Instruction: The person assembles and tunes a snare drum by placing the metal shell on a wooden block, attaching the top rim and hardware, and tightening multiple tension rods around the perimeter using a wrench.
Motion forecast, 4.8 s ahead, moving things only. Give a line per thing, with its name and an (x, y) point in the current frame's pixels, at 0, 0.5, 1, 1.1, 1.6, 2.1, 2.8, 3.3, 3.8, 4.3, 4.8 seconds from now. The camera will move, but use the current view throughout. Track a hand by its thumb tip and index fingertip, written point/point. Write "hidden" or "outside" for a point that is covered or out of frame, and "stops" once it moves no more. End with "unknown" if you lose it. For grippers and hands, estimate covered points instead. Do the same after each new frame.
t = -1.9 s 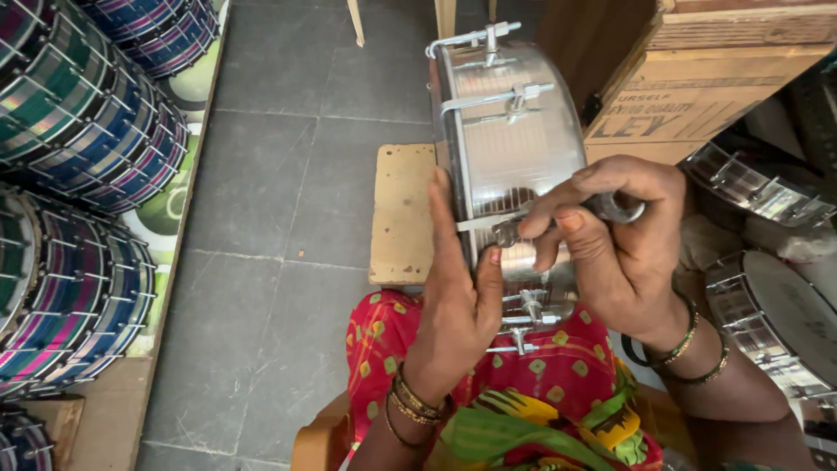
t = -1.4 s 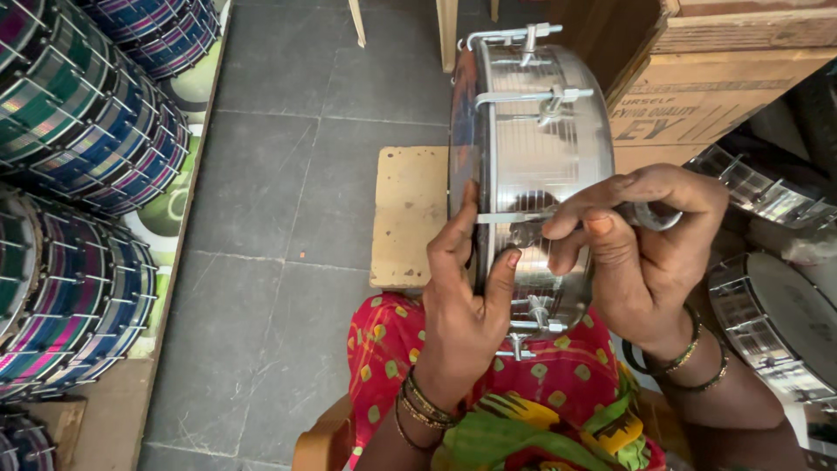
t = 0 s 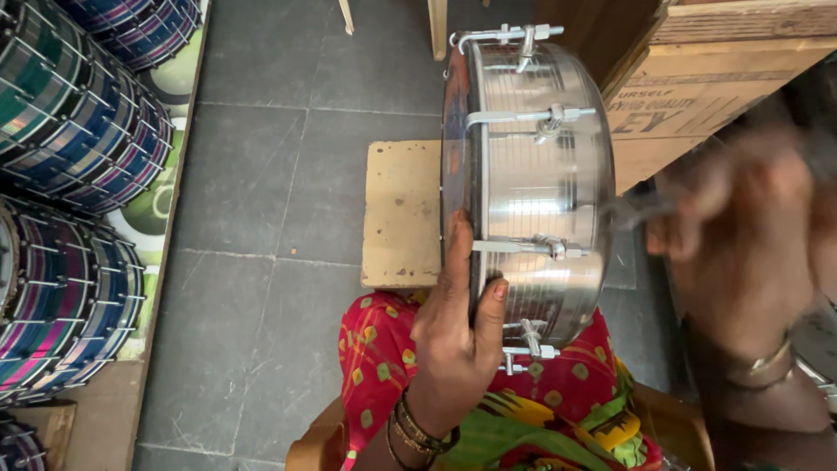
shiny steel drum: (527, 194) (525, 192) (537, 190) (540, 192) (541, 194) (548, 198) (562, 196) (568, 202) (575, 199) (564, 200) (566, 199)
metal wrench: (680, 203) (635, 186) (647, 292) (688, 241) (654, 315) (730, 205) (755, 210) (748, 290) (755, 337) (716, 219) (694, 301)
left hand: (497, 279)/(455, 221) (495, 286)/(451, 225) (500, 290)/(455, 228) (503, 288)/(460, 225) (504, 291)/(461, 230) (513, 293)/(470, 227) (527, 293)/(494, 232) (540, 301)/(505, 240) (541, 301)/(507, 243) (537, 299)/(499, 239) (532, 298)/(498, 237)
right hand: (776, 189)/(725, 189) (645, 146)/(657, 92) (673, 299)/(671, 242) (681, 227)/(708, 165) (675, 306)/(654, 266) (730, 147)/(745, 78) (745, 182)/(770, 120) (733, 289)/(724, 256) (724, 357)/(737, 353) (719, 214)/(767, 148) (713, 318)/(770, 297)

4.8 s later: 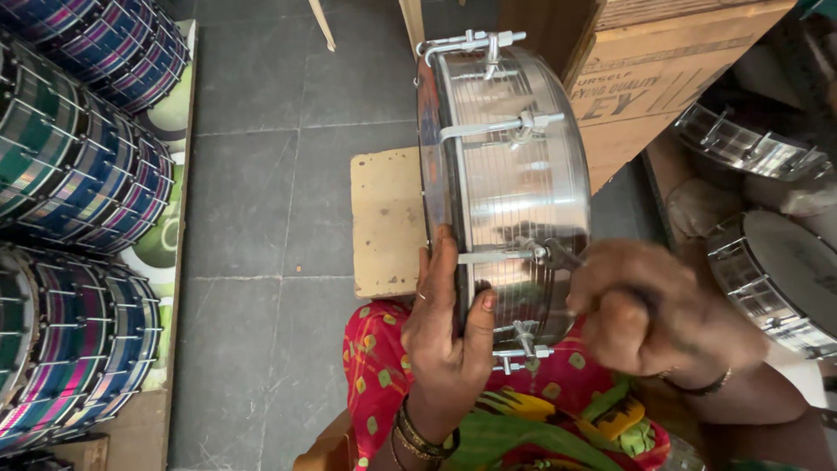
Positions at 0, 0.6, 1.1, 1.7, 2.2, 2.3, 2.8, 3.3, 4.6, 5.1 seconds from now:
shiny steel drum: (505, 196) (497, 225) (477, 243) (464, 259) (482, 262) (478, 259) (464, 266) (467, 266) (458, 252) (474, 261)
metal wrench: (608, 281) (584, 185) (565, 234) (658, 285) (525, 214) (526, 214) (562, 312) (562, 350) (530, 338) (519, 214)
left hand: (485, 293)/(445, 239) (476, 307)/(432, 257) (464, 300)/(401, 228) (438, 278)/(438, 254) (464, 312)/(467, 291) (460, 311)/(460, 292) (434, 289)/(432, 273) (431, 301)/(432, 280) (434, 296)/(436, 279) (452, 310)/(450, 292)
right hand: (629, 295)/(666, 271) (576, 150)/(557, 112) (567, 195)/(553, 148) (658, 273)/(721, 225) (511, 184)/(480, 146) (520, 190)/(496, 150) (568, 324)/(555, 276) (557, 406)/(529, 359) (501, 345)/(490, 316) (514, 180)/(480, 145)

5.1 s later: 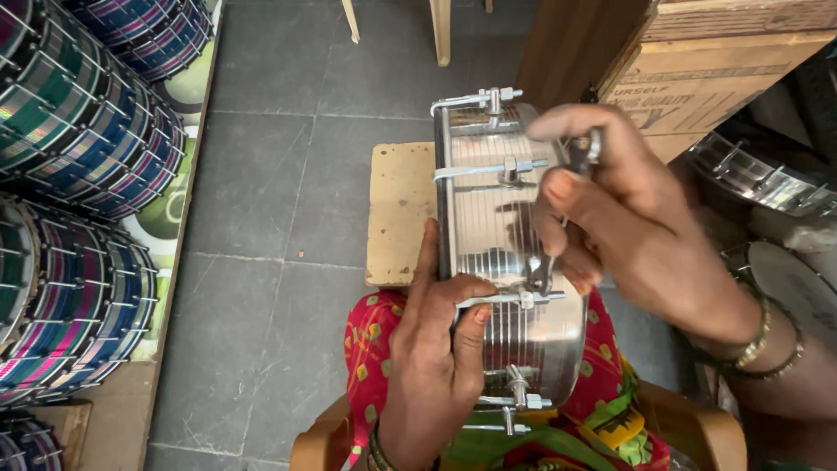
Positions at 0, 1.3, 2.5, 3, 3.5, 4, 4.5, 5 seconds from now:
shiny steel drum: (510, 255) (508, 258) (512, 266) (509, 261) (516, 268) (527, 273) (524, 259) (501, 240)
metal wrench: (565, 209) (541, 348) (548, 220) (656, 365) (568, 224) (672, 395) (688, 292) (578, 326)
left hand: (485, 302)/(482, 284) (468, 288)/(464, 266) (480, 306)/(482, 290) (472, 298)/(474, 277) (485, 306)/(485, 289) (499, 313)/(498, 296) (494, 299)/(495, 277) (458, 288)/(464, 271)
right hand: (563, 175)/(533, 136) (524, 410)/(513, 415) (537, 178)/(510, 153) (616, 383)/(599, 335) (564, 201)/(538, 167) (683, 442)/(675, 437) (724, 270)/(724, 230) (577, 300)/(569, 284)

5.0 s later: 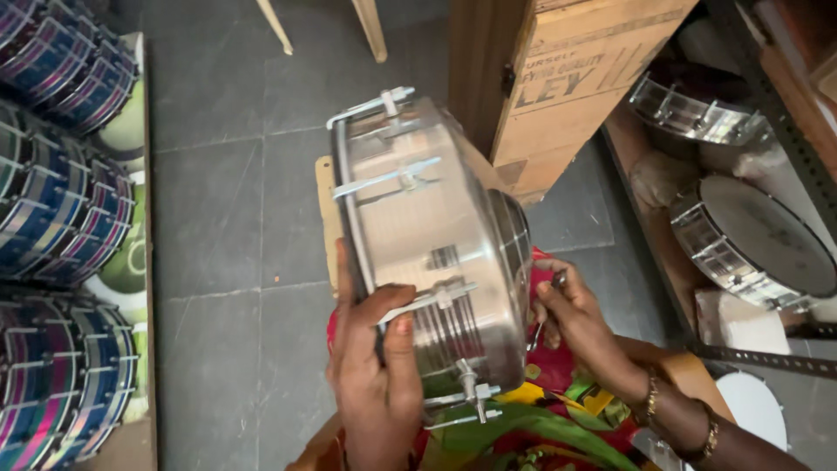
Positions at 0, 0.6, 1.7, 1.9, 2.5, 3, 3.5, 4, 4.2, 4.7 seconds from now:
shiny steel drum: (434, 255) (403, 229) (421, 256) (422, 265) (434, 279) (398, 275) (408, 280) (417, 281) stops
metal wrench: (547, 311) (519, 302) (537, 331) (537, 329) (525, 312) (516, 311) (583, 272) (558, 368) (535, 385) (503, 268)
left hand: (396, 312)/(403, 292) (341, 294)/(343, 288) (356, 259)/(363, 241) (362, 267)/(369, 249) (384, 289)/(386, 266) (365, 316)/(366, 289) (392, 336)/(386, 303) (415, 350)/(376, 343) (418, 351)/(374, 347) (420, 355)/(377, 348)
right hand: (541, 286)/(533, 271) (509, 309)/(501, 273) (516, 333)/(512, 295) (518, 332)/(514, 293) (516, 331)/(511, 288) (506, 325)/(493, 292) (581, 276)/(590, 232) (578, 389)/(602, 358) (549, 423)/(572, 418) (510, 260)/(503, 200)

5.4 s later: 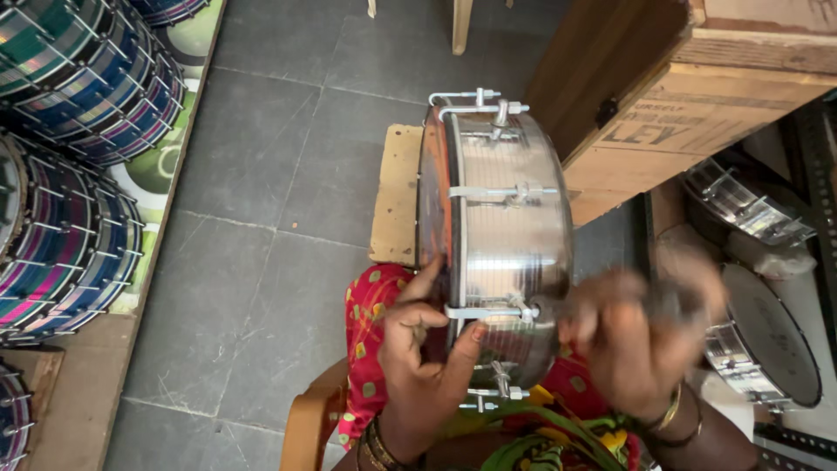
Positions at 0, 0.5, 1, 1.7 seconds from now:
metal wrench: (628, 307) (585, 374) (655, 292) (632, 266)
right hand: (626, 305)/(654, 271) (597, 403)/(584, 390) (684, 294)/(720, 239) (650, 256)/(677, 199)

